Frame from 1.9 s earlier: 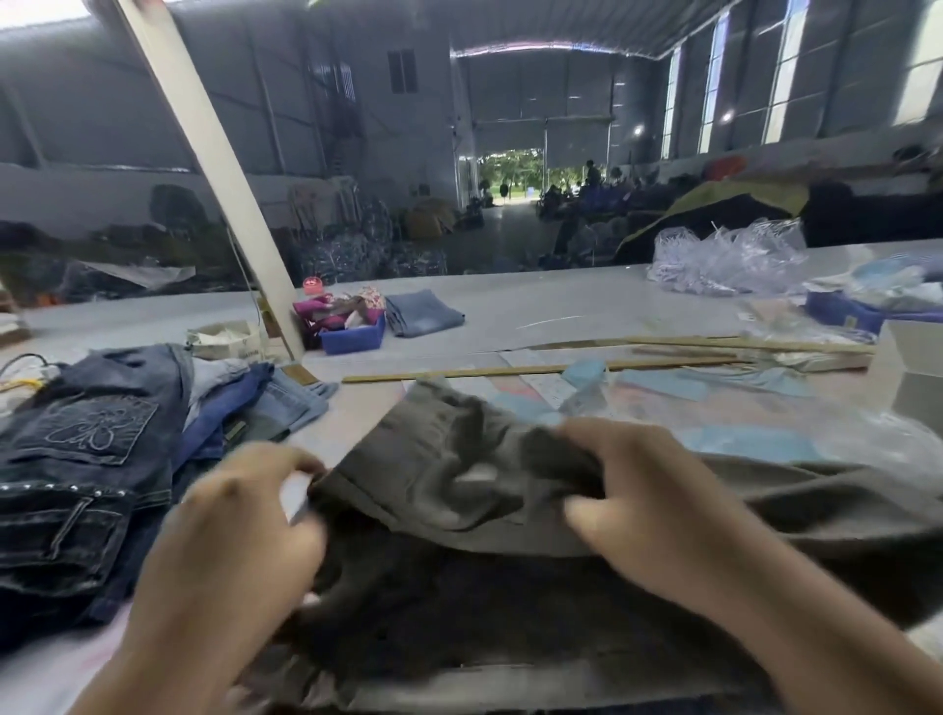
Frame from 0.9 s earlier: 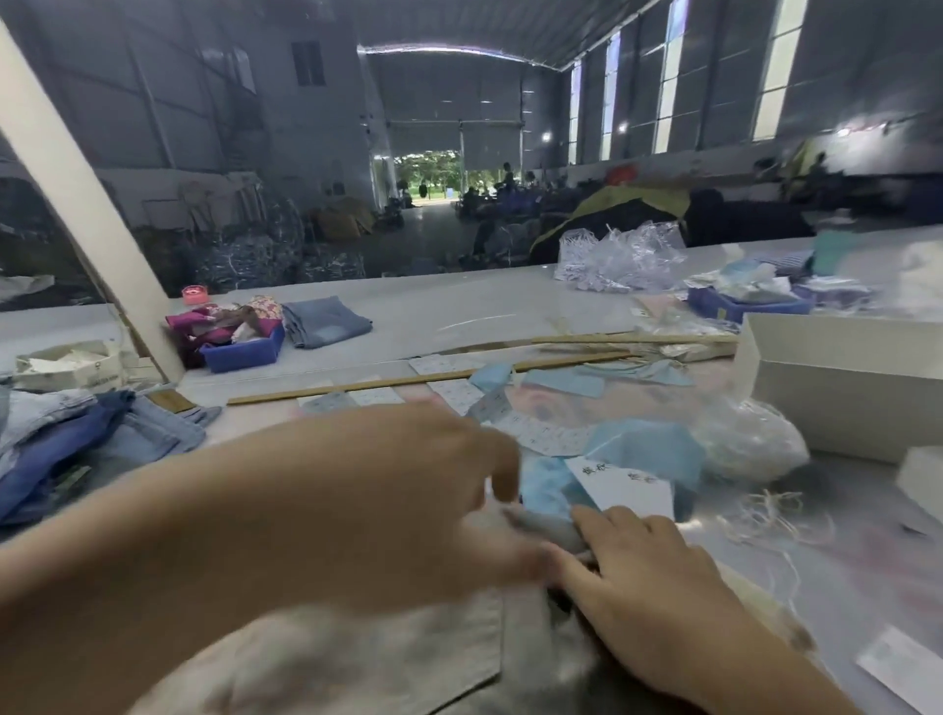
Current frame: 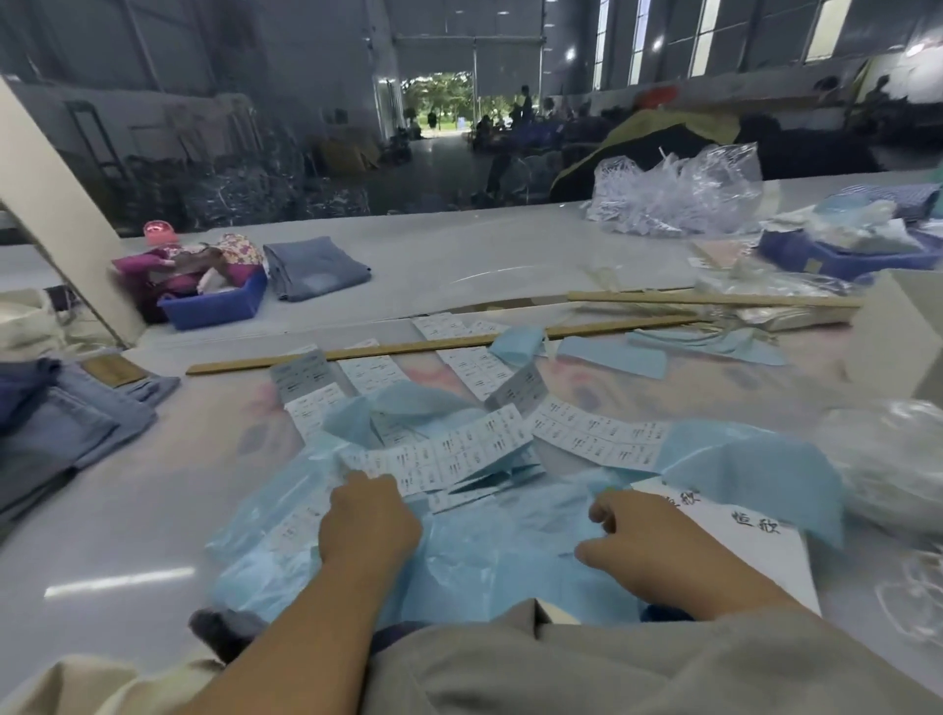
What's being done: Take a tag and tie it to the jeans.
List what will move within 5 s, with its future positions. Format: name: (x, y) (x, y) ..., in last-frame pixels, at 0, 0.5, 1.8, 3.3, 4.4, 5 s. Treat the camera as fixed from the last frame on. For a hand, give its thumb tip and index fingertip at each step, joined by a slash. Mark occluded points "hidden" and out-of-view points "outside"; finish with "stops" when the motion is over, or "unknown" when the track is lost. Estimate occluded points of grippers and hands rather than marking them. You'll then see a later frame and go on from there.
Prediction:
white paper hang tag: (700, 523) (700, 523) (700, 523) (700, 523) (693, 527) (690, 506)
blue backing strip with labels: (471, 516) (451, 511) (406, 503) (365, 498) (466, 505) (489, 514)
left hand: (391, 509)/(389, 497) (402, 504)/(394, 502) (384, 495)/(370, 470) (427, 493)/(404, 499) (421, 495)/(426, 501) (432, 501)/(439, 512)
right hand: (578, 537)/(582, 507) (604, 524)/(606, 496) (562, 567)/(559, 542) (445, 530)/(435, 482) (678, 545)/(707, 504) (707, 510)/(724, 512)

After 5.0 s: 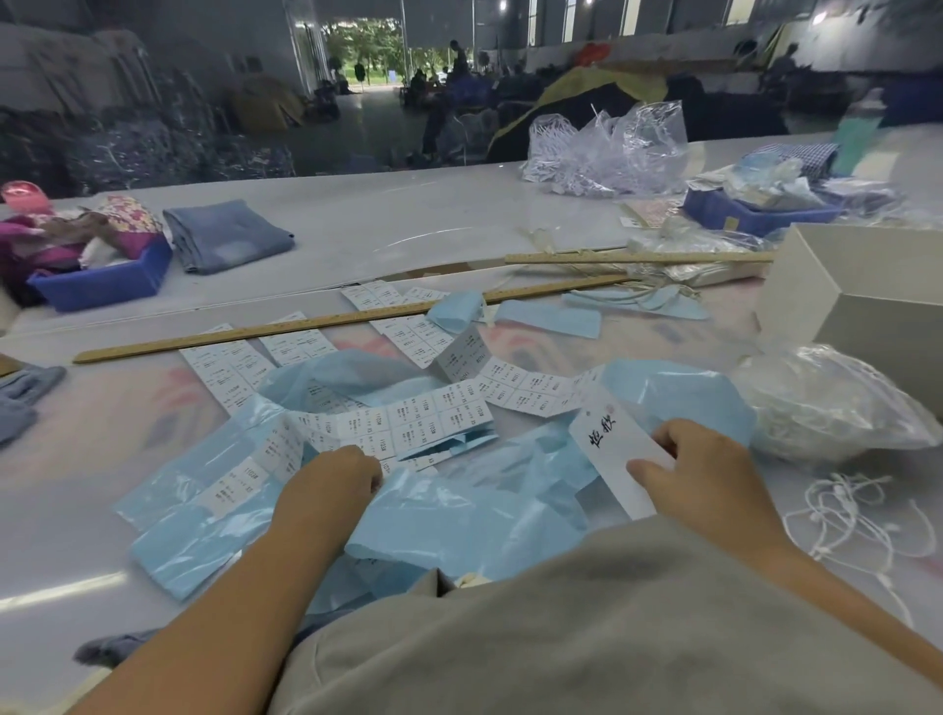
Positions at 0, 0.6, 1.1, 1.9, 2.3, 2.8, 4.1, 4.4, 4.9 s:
white paper hang tag: (622, 457) (497, 411) (401, 482) (395, 500) (435, 430) (435, 426) outside outside outside
small size sticker: hidden hidden hidden hidden hidden hidden (878, 361) outside outside
blue backing strip with labels: (420, 486) (376, 491) (312, 492) (258, 493) stops
left hand: (367, 476)/(376, 486) (378, 501)/(375, 497) (372, 498)/(371, 492) (355, 387)/(351, 398) (426, 440)/(412, 446) (425, 465)/(416, 469) (926, 358)/(830, 317) outside outside
right hand: (636, 460)/(651, 461) (499, 390)/(490, 392) (403, 470)/(389, 467) (410, 472)/(395, 478) (459, 421)/(435, 420) (458, 418)/(430, 421) (853, 354)/(823, 360) outside outside

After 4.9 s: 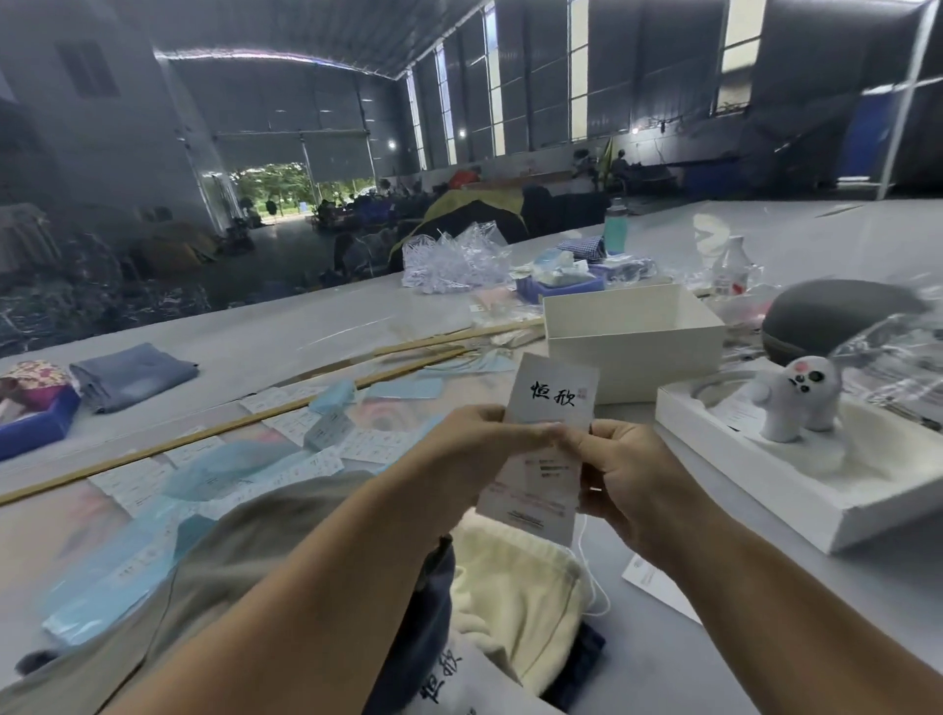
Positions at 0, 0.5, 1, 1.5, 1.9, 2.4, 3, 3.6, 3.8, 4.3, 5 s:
white paper hang tag: (541, 447) (480, 460) (495, 457) (497, 439) (307, 530) outside outside outside outside outside outside
white tag string: hidden (580, 534) (572, 534) (532, 392) (287, 451) outside outside outside outside outside outside
small size sticker: (550, 461) (521, 461) (500, 460) (503, 444) (319, 519) outside outside outside outside outside outside
left hand: (564, 440)/(557, 434) (489, 444)/(486, 439) (496, 450)/(498, 436) (495, 402)/(494, 408) (304, 451)/(300, 356) outside outside outside outside outside outside
right hand: (552, 429)/(539, 447) (596, 516)/(587, 532) (583, 508)/(582, 505) (541, 389)/(535, 401) (291, 436)/(277, 454) outside outside outside outside outside outside

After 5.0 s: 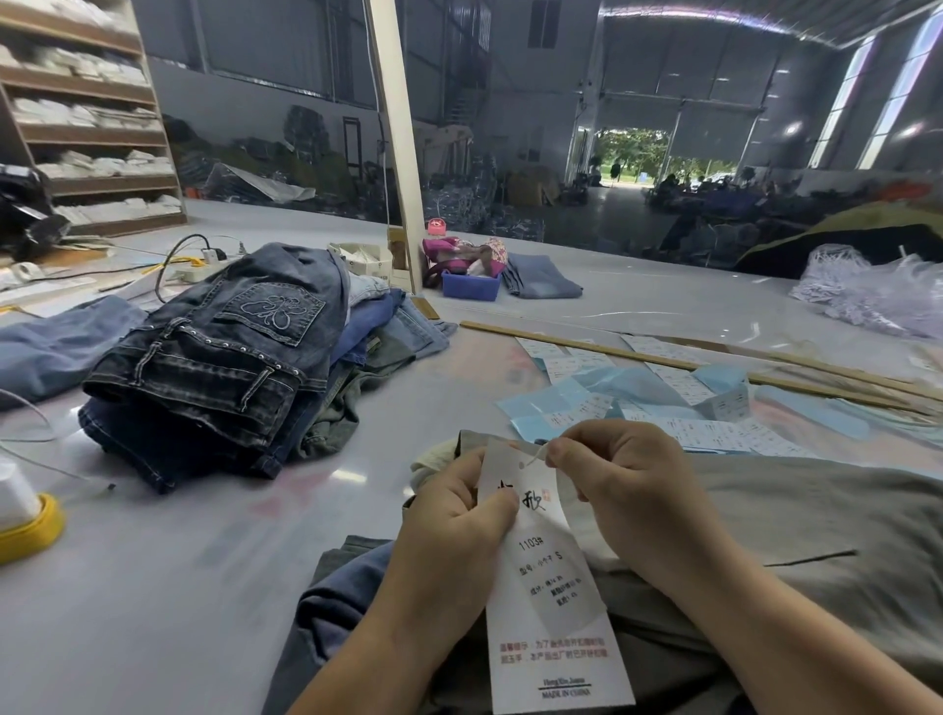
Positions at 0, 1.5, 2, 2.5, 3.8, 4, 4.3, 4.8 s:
olive-gray jeans: (737, 553) (737, 553) (737, 553) (737, 553) (712, 606) (737, 599) (750, 580) (755, 584)
white paper hang tag: (550, 578) (561, 597) (587, 615) (616, 626) (636, 674) (639, 700) (622, 689) (608, 671)
white tag string: (542, 450) (538, 486) (528, 519) (534, 517) (575, 551) (556, 566) (533, 527) (524, 504)
small size sticker: (554, 575) (559, 593) hidden hidden outside outside outside (632, 701)
left hand: (513, 492)/(549, 475) (503, 482)/(556, 480) (540, 497)/(548, 502) (517, 481)/(528, 505) (522, 570)/(518, 518) (527, 539)/(529, 533) (516, 496)/(519, 520) (506, 495)/(540, 497)
right hand: (550, 442)/(568, 482) (536, 480)/(546, 516) (529, 511)/(535, 541) (544, 478)/(562, 531) (581, 547)/(601, 561) (553, 572)/(569, 588) (534, 531)/(552, 569) (543, 501)/(577, 532)

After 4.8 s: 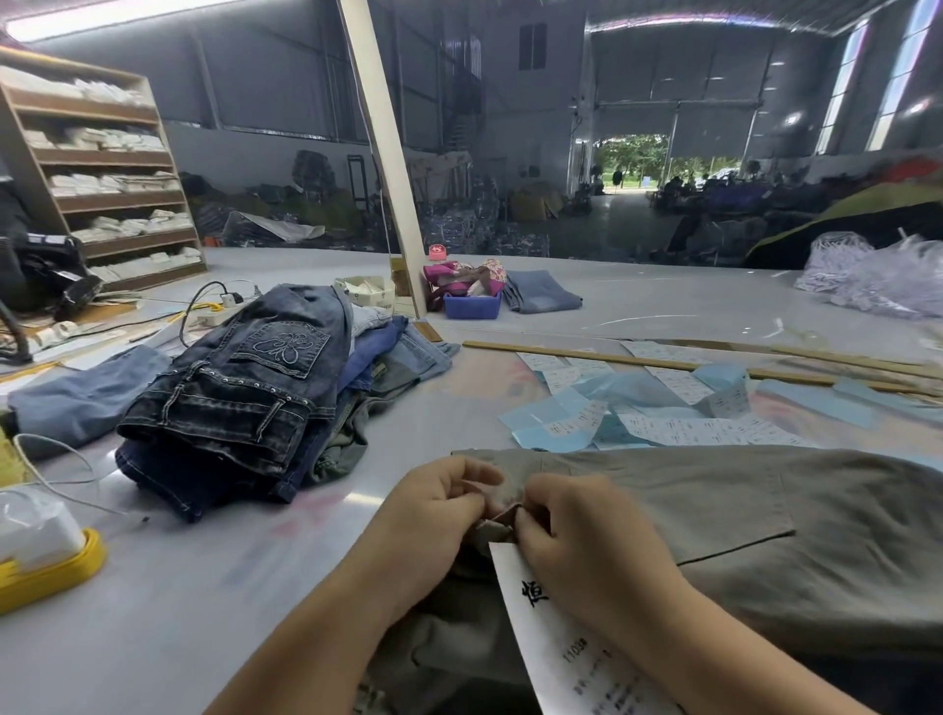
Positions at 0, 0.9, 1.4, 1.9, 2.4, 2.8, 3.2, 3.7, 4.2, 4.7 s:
olive-gray jeans: (700, 560) (722, 560) (731, 567) (730, 560) (742, 552) (749, 555) stops
white paper hang tag: (575, 649) (560, 642) (554, 648) (553, 643) (596, 632) (556, 605) (575, 596) (576, 592) (594, 607) (588, 609)
white tag string: (498, 504) (500, 523) (506, 526) (497, 528) (488, 526) (489, 488) (543, 479) (553, 456) (567, 455) (553, 459)
small size sticker: (597, 674) (590, 665) (586, 671) (594, 667) (624, 653) (565, 634) (588, 628) (587, 625) (602, 626) (596, 627)
left hand: (483, 498)/(511, 497) (499, 520)/(522, 527) (518, 526)/(524, 534) (484, 534)/(522, 537) (496, 521)/(497, 528) (463, 463)/(475, 461) (498, 455)/(525, 448) (541, 453)/(565, 450) (568, 462)/(565, 462) (552, 462)/(561, 456)
right hand: (514, 500)/(546, 526) (494, 515)/(543, 539) (498, 513)/(506, 520) (502, 543)/(531, 536) (482, 518)/(564, 515) (545, 499)/(552, 490) (625, 491)/(575, 480) (581, 470)/(552, 418) (588, 480)/(565, 458) (548, 477)/(555, 477)

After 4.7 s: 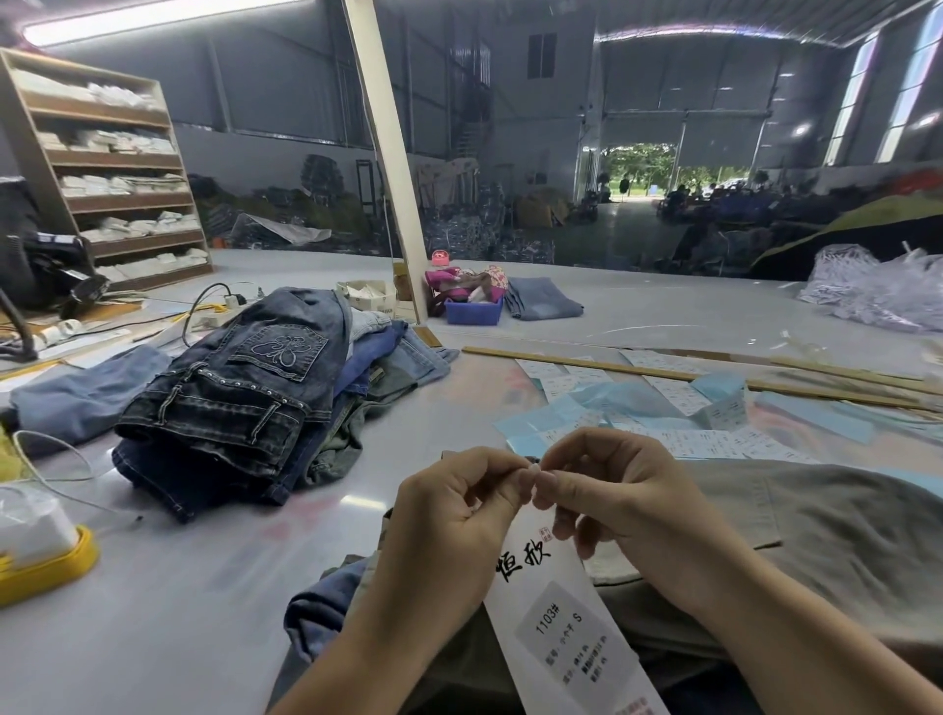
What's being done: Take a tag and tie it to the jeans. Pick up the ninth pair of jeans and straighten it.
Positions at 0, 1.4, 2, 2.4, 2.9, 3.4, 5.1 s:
olive-gray jeans: (737, 568) (737, 568) (737, 568) (737, 568) (737, 568) (572, 562) (851, 565)
white paper hang tag: (563, 622) (557, 625) (551, 629) (552, 643) (540, 639) (494, 596) hidden
dark embroidered jeans: (248, 374) (248, 374) (248, 374) (248, 374) (248, 374) (248, 374) (467, 396)
white tag string: (533, 470) (538, 470) (527, 476) (525, 497) (515, 506) hidden hidden
small size sticker: (569, 640) (557, 640) (553, 644) (556, 654) (548, 657) hidden hidden
left hand: (532, 473)/(542, 467) (529, 484)/(536, 469) (547, 482)/(530, 509) (555, 506)/(521, 523) (552, 524)/(519, 521) (425, 488)/(414, 497) (636, 371)/(636, 337)
right hand: (527, 488)/(534, 488) (535, 467)/(533, 475) (528, 478)/(522, 487) (517, 512)/(530, 515) (517, 520)/(528, 532) (454, 503)/(466, 506) unknown

